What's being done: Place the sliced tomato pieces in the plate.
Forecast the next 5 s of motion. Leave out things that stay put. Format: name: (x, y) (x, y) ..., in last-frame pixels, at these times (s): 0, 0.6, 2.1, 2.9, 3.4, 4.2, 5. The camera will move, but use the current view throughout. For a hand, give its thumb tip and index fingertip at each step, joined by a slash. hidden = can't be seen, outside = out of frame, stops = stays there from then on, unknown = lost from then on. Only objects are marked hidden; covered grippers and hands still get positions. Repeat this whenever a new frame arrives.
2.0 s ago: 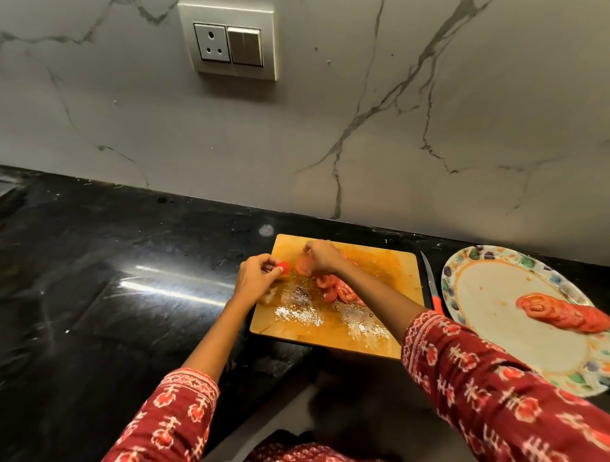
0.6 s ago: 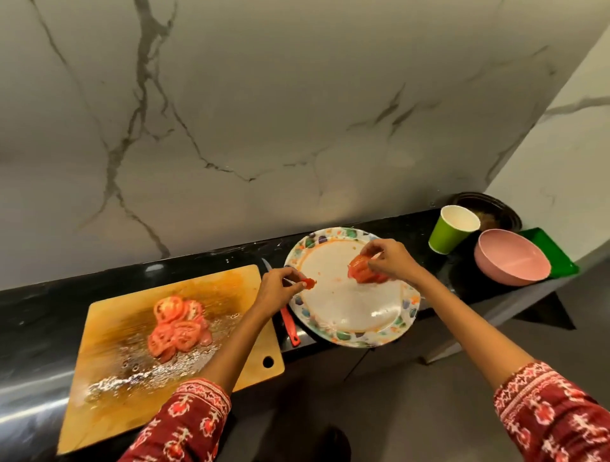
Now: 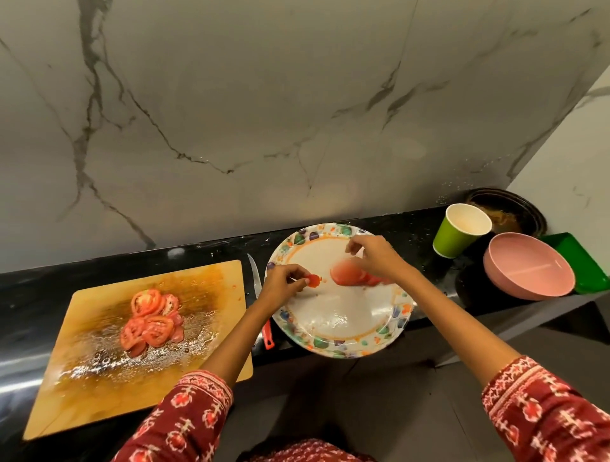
small tomato end slice: (313, 280) (362, 253) hidden hidden hidden hidden hidden
round tomato slice: (146, 303) (146, 303) (146, 303) (144, 300) (109, 299) (84, 343) (169, 313)
thin tomato slice: hidden hidden hidden hidden hidden (154, 328) (239, 302)
left hand: (308, 281)/(309, 276) (338, 282)/(332, 260) (257, 289)/(257, 277) (99, 340)/(100, 320) (100, 301)/(106, 291) (78, 335)/(85, 327) (167, 303)/(172, 299)
right hand: (352, 257)/(347, 249) (367, 249)/(366, 246) (301, 258)/(302, 254) (148, 301)/(146, 279) (115, 298)/(115, 290) (162, 328)/(156, 323) (250, 298)/(246, 294)

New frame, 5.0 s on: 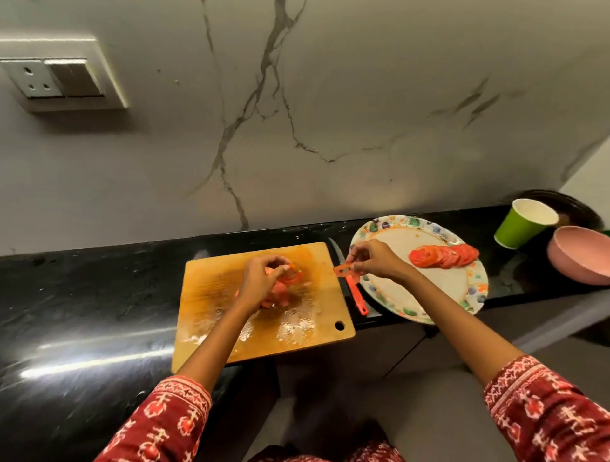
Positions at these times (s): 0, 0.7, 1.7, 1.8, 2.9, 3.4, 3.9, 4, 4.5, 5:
round tomato slice: (289, 274) (381, 251) (416, 243) (413, 248) (417, 254) stops
thin tomato slice: (343, 271) (423, 252) hidden hidden hidden hidden hidden hidden hidden hidden
tomato slice with pale core: hidden (256, 273) (256, 273) (256, 273) (256, 273) (256, 273) (256, 273) (256, 273) (253, 274) (247, 260)
left hand: (287, 266)/(292, 263) (376, 245)/(380, 242) (399, 243)/(396, 232) (406, 250)/(400, 236) (421, 265)/(411, 236) (325, 258)/(319, 244) (230, 288)/(227, 276) (229, 284)/(227, 273) (240, 278)/(239, 261) (244, 256)/(244, 251)
right hand: (353, 267)/(349, 264) (426, 243)/(424, 241) (421, 242)/(418, 233) (418, 246)/(417, 236) (445, 233)/(447, 234) (378, 247)/(380, 245) (277, 271)/(275, 264) (266, 268)/(265, 261) (261, 275)/(255, 264) (258, 252)/(257, 244)

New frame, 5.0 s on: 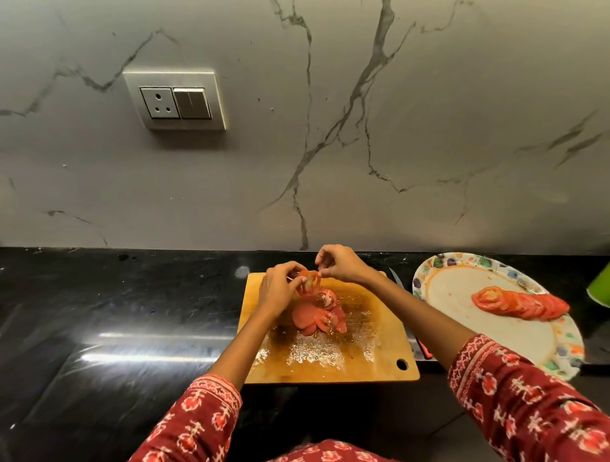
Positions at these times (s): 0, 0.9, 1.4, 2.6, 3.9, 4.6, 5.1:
tomato slice with pale core: (308, 281) (281, 296) (303, 288) (351, 299) (462, 292) (481, 289) (483, 298)
thin tomato slice: hidden hidden (332, 294) (380, 303) (495, 297) hidden hidden
left hand: (305, 276)/(305, 271) (274, 286)/(274, 284) (298, 280)/(299, 277) (345, 288)/(346, 284) (456, 282)/(460, 280) (464, 292)/(457, 277) (483, 310)/(471, 283)
right hand: (319, 274)/(319, 266) (299, 316)/(294, 309) (332, 288)/(330, 284) (384, 299)/(381, 294) (481, 278)/(480, 274) (491, 284)/(492, 283) (521, 279)/(523, 285)

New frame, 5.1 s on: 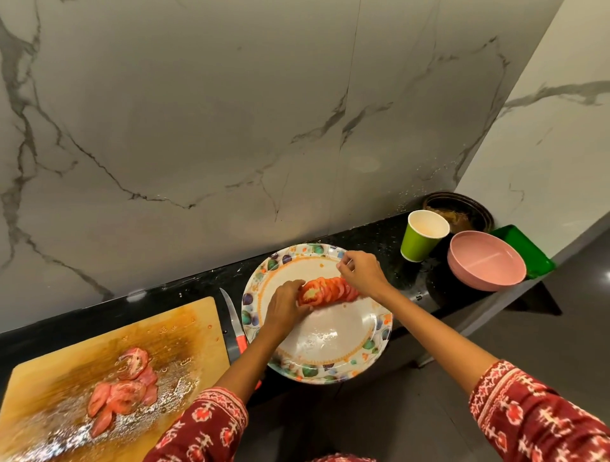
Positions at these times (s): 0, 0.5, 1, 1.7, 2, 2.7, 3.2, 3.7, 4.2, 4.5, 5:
ragged tomato slice: (133, 362) (133, 362) (133, 362) (133, 362) (133, 362) (131, 360) (172, 338) (252, 287) (304, 291) (308, 295) hidden
small tomato slice: hidden hidden hidden hidden hidden (105, 394) (121, 381) (178, 324) (271, 306) (281, 308) (290, 296)
left hand: (314, 305)/(303, 279) (293, 295)/(281, 276) (165, 332)/(160, 316) (76, 404)/(81, 379) (100, 401)/(101, 369) (104, 395)/(104, 364) (124, 383)/(123, 375) (172, 323)/(171, 313) (265, 307)/(264, 302) (274, 310)/(274, 304) (284, 301)/(282, 291)
right hand: (339, 264)/(342, 270) (326, 267)/(328, 269) (231, 297)/(233, 297) (120, 399)/(113, 377) (130, 402)/(133, 388) (134, 360)/(127, 359) (172, 334)/(169, 332) (262, 290)/(257, 284) (307, 281)/(307, 284) (313, 287)/(317, 291) (292, 295)/(291, 288)

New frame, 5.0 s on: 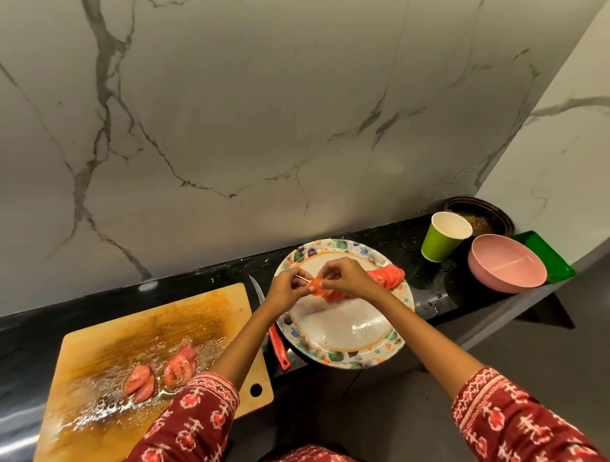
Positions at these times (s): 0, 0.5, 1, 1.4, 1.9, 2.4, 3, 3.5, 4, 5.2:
small tomato slice: (317, 286) (330, 287) (327, 289) (327, 289) (327, 289) (327, 289) (327, 289) (327, 289) (327, 289) hidden
ring-shaped tomato slice: (177, 371) (177, 371) (177, 371) (177, 371) (177, 371) (178, 370) (195, 347) (147, 377) (202, 349) (206, 345)
small tomato slice: hidden hidden hidden hidden hidden (143, 378) (127, 371) (131, 386) (167, 370) (309, 295)
left hand: (312, 289)/(310, 280) (318, 298)/(314, 283) (322, 301)/(323, 286) (289, 294)/(288, 274) (145, 356)/(153, 336) (139, 375)/(144, 356) (131, 365)/(130, 363) (126, 381)/(137, 369) (154, 366)/(162, 360) (304, 292)/(304, 290)
right hand: (320, 284)/(319, 278) (329, 274)/(329, 273) (348, 261)/(351, 266) (324, 267)/(328, 270) (219, 323)/(222, 318) (178, 366)/(177, 354) (200, 335)/(204, 332) (143, 380)/(141, 365) (212, 339)/(211, 335) (328, 275)/(332, 274)

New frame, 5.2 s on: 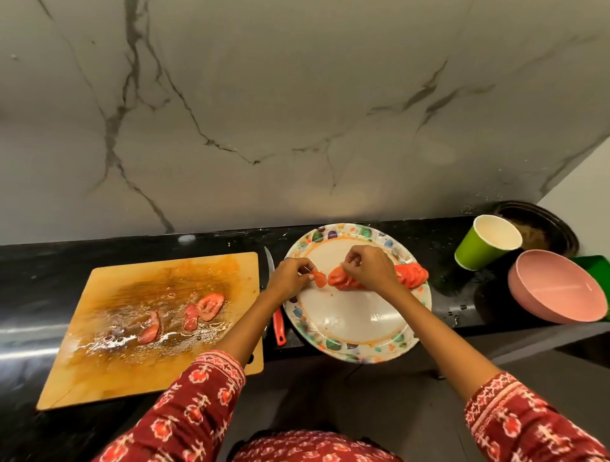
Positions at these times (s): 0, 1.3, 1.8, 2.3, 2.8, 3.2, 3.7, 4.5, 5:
small tomato slice: (319, 278) (334, 276) (334, 276) (334, 276) (334, 276) (334, 276) (334, 276) hidden hidden
small tomato piece: (150, 331) (150, 331) (147, 333) (144, 337) (149, 338) (151, 340) (187, 331) (266, 303) (318, 279)
small tomato piece: (191, 318) hidden (191, 316) (197, 321) (197, 326) (198, 326) (206, 326) (311, 283) (334, 271)
left hand: (314, 274)/(315, 273) (224, 291)/(227, 279) (148, 332)/(147, 316) (151, 341)/(150, 323) (154, 332)/(157, 329) (153, 335)/(156, 332) (195, 330)/(197, 319) (266, 297)/(270, 295) (314, 276)/(315, 273)
right hand: (343, 261)/(347, 262) (263, 273)/(266, 273) (193, 311)/(193, 296) (190, 331)/(188, 320) (196, 321)/(195, 315) (197, 331)/(195, 318) (205, 333)/(206, 325) (312, 278)/(311, 278) (335, 262)/(335, 259)

